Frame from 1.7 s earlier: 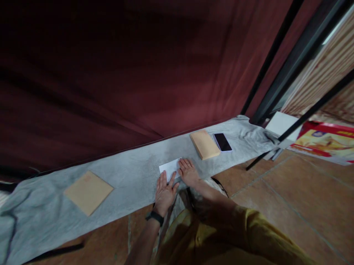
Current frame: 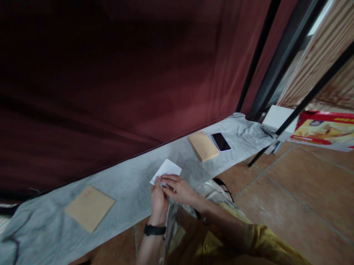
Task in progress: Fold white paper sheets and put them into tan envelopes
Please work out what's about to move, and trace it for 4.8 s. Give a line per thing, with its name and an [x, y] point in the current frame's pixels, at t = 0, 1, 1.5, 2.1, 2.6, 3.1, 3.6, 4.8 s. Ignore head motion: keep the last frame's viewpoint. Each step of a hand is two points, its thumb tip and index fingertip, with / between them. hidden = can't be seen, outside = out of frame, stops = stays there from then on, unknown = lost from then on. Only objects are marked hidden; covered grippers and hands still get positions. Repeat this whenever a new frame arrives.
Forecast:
folded white paper: [165, 174] [174, 177] stops
left hand: [161, 176]/[165, 175] [169, 185]/[164, 179] [166, 185]/[165, 178] [175, 183]/[168, 175] [176, 182]/[165, 175] [174, 183]/[166, 176] [167, 185]/[163, 177] [176, 184]/[172, 175]
right hand: [166, 188]/[161, 180] [185, 170]/[182, 165] [177, 179]/[173, 172] [178, 180]/[173, 173] [180, 177]/[180, 167] [175, 179]/[173, 171] [177, 180]/[175, 171] [178, 180]/[176, 170]

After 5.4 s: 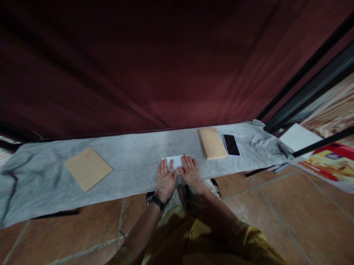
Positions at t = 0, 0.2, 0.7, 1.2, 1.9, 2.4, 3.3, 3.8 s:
left hand: [177, 171]/[172, 161] [177, 171]/[172, 161] [177, 171]/[172, 161] [180, 170]/[180, 160] [169, 167]/[166, 158] [166, 164]/[164, 157] [151, 163]/[151, 158] [109, 177]/[111, 176]
right hand: [180, 168]/[182, 158] [182, 168]/[184, 158] [188, 167]/[188, 158] [188, 167]/[187, 158] stops

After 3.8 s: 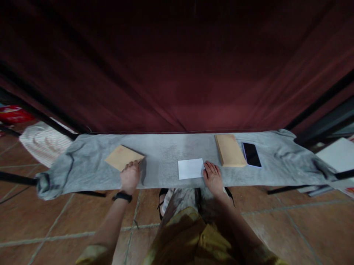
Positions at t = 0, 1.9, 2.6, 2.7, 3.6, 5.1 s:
folded white paper: [191, 169] [191, 169] [193, 169] [193, 168] [194, 168] [199, 162]
tan envelope: [124, 158] [159, 165] stops
left hand: [135, 168]/[136, 167] [178, 172]/[182, 163] [179, 175]/[186, 168] [179, 175]/[186, 168] [189, 182]/[191, 174] [205, 184]/[202, 171]
right hand: [206, 171]/[204, 164] [206, 172]/[204, 164] [191, 173]/[189, 165] [192, 173]/[191, 164] [205, 168]/[204, 161] [211, 161]/[210, 161]

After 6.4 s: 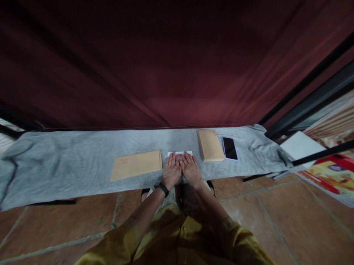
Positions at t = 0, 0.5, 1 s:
left hand: [179, 165]/[178, 156] [180, 169]/[172, 159] [174, 182]/[173, 170]
right hand: [182, 163]/[181, 156] [184, 163]/[188, 154] [184, 163]/[188, 154]

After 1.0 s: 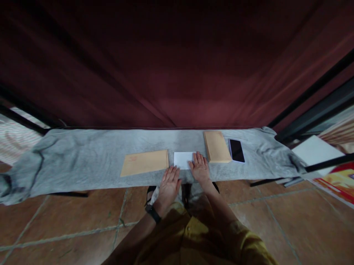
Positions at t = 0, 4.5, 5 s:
tan envelope: [145, 163] [176, 185] [176, 185]
left hand: [180, 181]/[179, 169] [175, 195]/[188, 180] [174, 193]/[190, 181]

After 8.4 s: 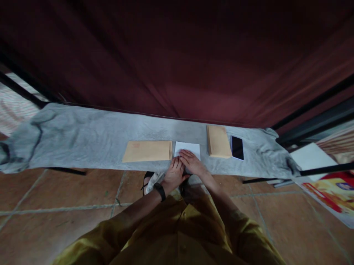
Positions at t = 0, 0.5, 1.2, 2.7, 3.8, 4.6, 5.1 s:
left hand: [189, 176]/[185, 160] [188, 173]/[185, 159] [187, 170]/[185, 159] [186, 169]/[186, 158] [182, 172]/[181, 159] [178, 171]/[181, 160] [178, 171]/[182, 160]
right hand: [182, 159]/[178, 154] [178, 150]/[176, 144] [191, 162]/[193, 152] [196, 167]/[197, 158] [193, 168]/[195, 159] [195, 160]/[198, 152] [188, 156]/[190, 148]

